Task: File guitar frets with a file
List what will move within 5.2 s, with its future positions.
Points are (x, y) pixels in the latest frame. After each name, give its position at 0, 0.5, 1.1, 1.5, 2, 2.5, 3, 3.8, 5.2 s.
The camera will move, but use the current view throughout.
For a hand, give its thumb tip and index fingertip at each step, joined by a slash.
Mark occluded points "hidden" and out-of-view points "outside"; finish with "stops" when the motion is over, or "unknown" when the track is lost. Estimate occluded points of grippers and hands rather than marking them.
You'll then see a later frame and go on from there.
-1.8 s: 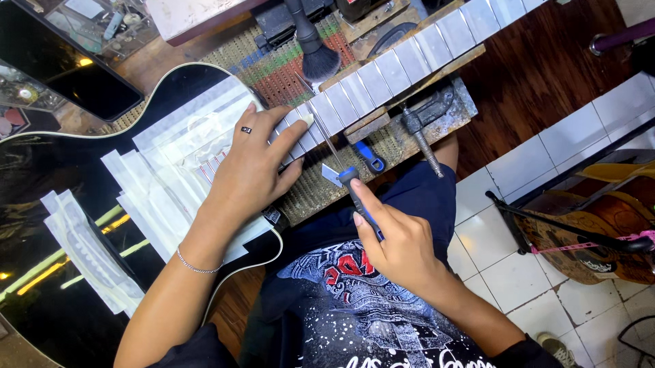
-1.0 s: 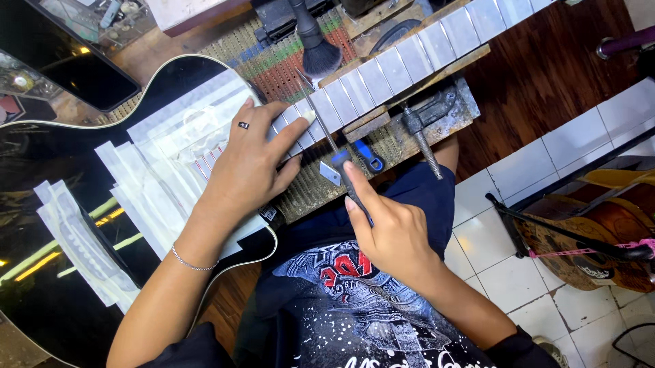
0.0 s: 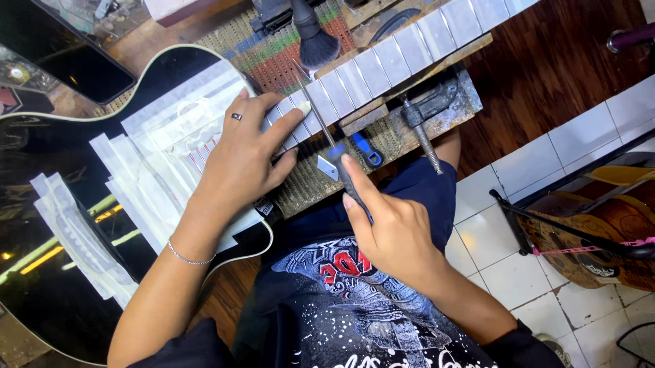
metal file with blue and grey handle: (334, 147) (345, 169) (345, 172) (342, 164) (330, 145) (356, 149) (357, 179) (351, 168) (368, 176)
left hand: (293, 149)/(300, 113) (293, 151)/(301, 115) (292, 152)/(300, 114) (292, 151)/(299, 115) (290, 152)/(302, 121) (290, 152)/(301, 117) (290, 147)/(300, 114) (291, 149)/(304, 112) (294, 147)/(290, 101)
right hand: (350, 201)/(348, 159) (361, 215)/(360, 178) (361, 219)/(360, 184) (355, 211)/(354, 175) (343, 194)/(336, 158) (372, 205)/(374, 163) (377, 225)/(375, 187) (366, 215)/(366, 175) (403, 214)/(387, 178)

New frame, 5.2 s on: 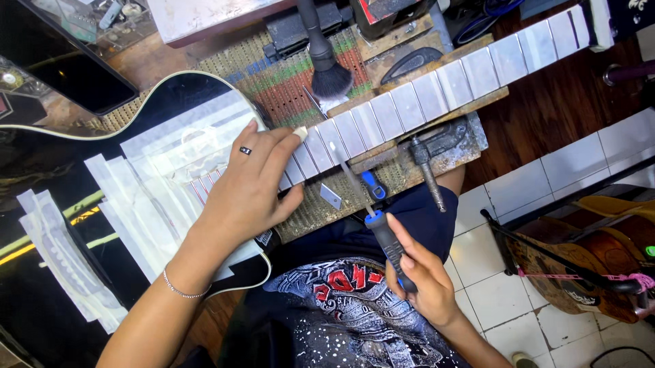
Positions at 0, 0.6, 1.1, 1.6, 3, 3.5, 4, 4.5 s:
metal file with blue and grey handle: (372, 214) (294, 363) hidden hidden (379, 228) (364, 206) (357, 202) (353, 224)
left hand: (299, 182)/(299, 138) (303, 189)/(305, 138) (308, 183)/(299, 127) (306, 185)/(295, 125) (335, 179)/(309, 107) (326, 180)/(305, 119) (324, 183)/(302, 125) (324, 184)/(300, 126)
right hand: (405, 258)/(390, 215) outside unknown

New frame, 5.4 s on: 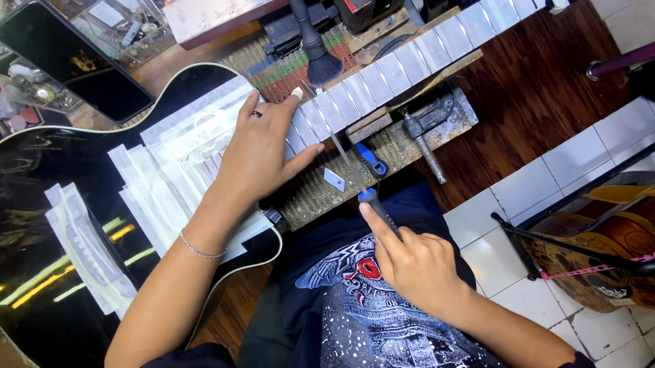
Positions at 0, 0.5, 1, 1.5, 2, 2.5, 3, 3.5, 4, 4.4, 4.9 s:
metal file with blue and grey handle: (364, 191) (377, 178) (370, 195) (368, 187) (363, 170) (366, 174) (350, 165) (357, 168) (364, 168) (363, 154) (361, 183)
left hand: (321, 148)/(297, 100) (317, 148)/(297, 113) (302, 156)/(319, 140) (298, 155)/(319, 141) (303, 158)/(318, 140) (302, 157)/(317, 140) (305, 156)/(316, 140) (304, 158)/(312, 141) (305, 159)/(314, 142) (304, 156)/(316, 141) (299, 159)/(319, 142)
right hand: (380, 233)/(366, 207) (397, 222)/(393, 179) (390, 238)/(387, 197) (390, 229)/(384, 189) (388, 209)/(381, 170) (397, 209)/(384, 174) (373, 200)/(365, 163) (386, 203)/(375, 167) (390, 205)/(381, 168) (381, 199)/(379, 158) (373, 223)/(368, 195)

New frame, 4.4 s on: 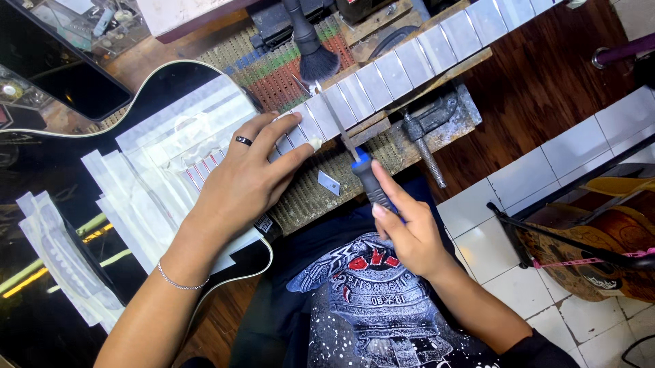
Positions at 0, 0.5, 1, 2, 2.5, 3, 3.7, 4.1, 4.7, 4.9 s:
metal file with blue and grey handle: (359, 160) (356, 192) (356, 186) (357, 165) (349, 169) (347, 175) (362, 195) (364, 187) (381, 181) (381, 195)
left hand: (295, 164)/(308, 147) (290, 166)/(311, 149) (297, 164)/(309, 147) (296, 161)/(304, 143) (296, 160)/(306, 142) (295, 161)/(310, 144) (287, 163)/(315, 149) (291, 164)/(310, 150) (297, 162)/(314, 140) (300, 159)/(322, 135)
right hand: (378, 209)/(377, 164) (369, 233)/(365, 205) (371, 232)/(368, 199) (364, 213)/(367, 182) (360, 212)/(354, 186) (361, 217)/(354, 194) (378, 246)/(379, 205) (387, 232)/(381, 192) (409, 227)/(401, 186) (407, 240)/(400, 199)

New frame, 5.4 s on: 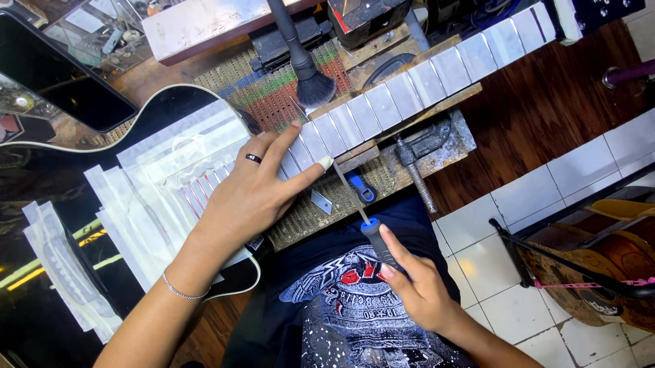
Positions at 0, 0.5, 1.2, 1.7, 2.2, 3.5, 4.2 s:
metal file with blue and grey handle: (367, 221) (371, 213) (358, 202) (362, 209) (363, 207) (355, 196) (360, 195)
right hand: (386, 270)/(383, 228) (397, 258)/(391, 220) (372, 252)/(372, 210) (380, 257)/(379, 216) (386, 253)/(381, 212) (370, 246)/(370, 204) (383, 244)/(378, 201)

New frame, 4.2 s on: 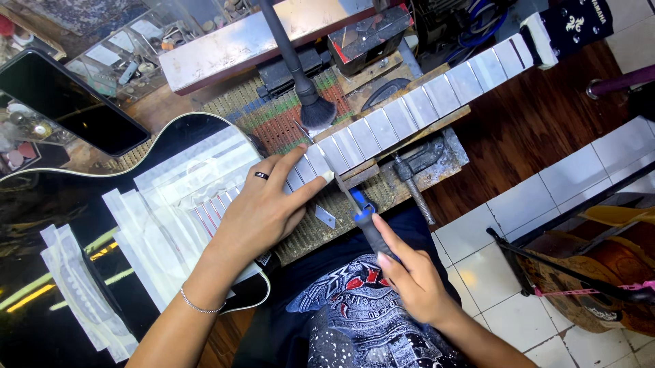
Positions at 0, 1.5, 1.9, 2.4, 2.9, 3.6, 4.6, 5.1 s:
metal file with blue and grey handle: (360, 211) (347, 210) (340, 196) (346, 206) (354, 220) (353, 215) (343, 200) (357, 218)
left hand: (302, 200)/(321, 178) (299, 196)/(311, 166) stops
right hand: (384, 257)/(378, 216) (361, 257)/(351, 224) (354, 241)/(349, 206) (361, 252)/(356, 218) (369, 265)/(366, 229) (370, 263)/(359, 227) (357, 249)/(349, 209) (372, 269)/(362, 228)

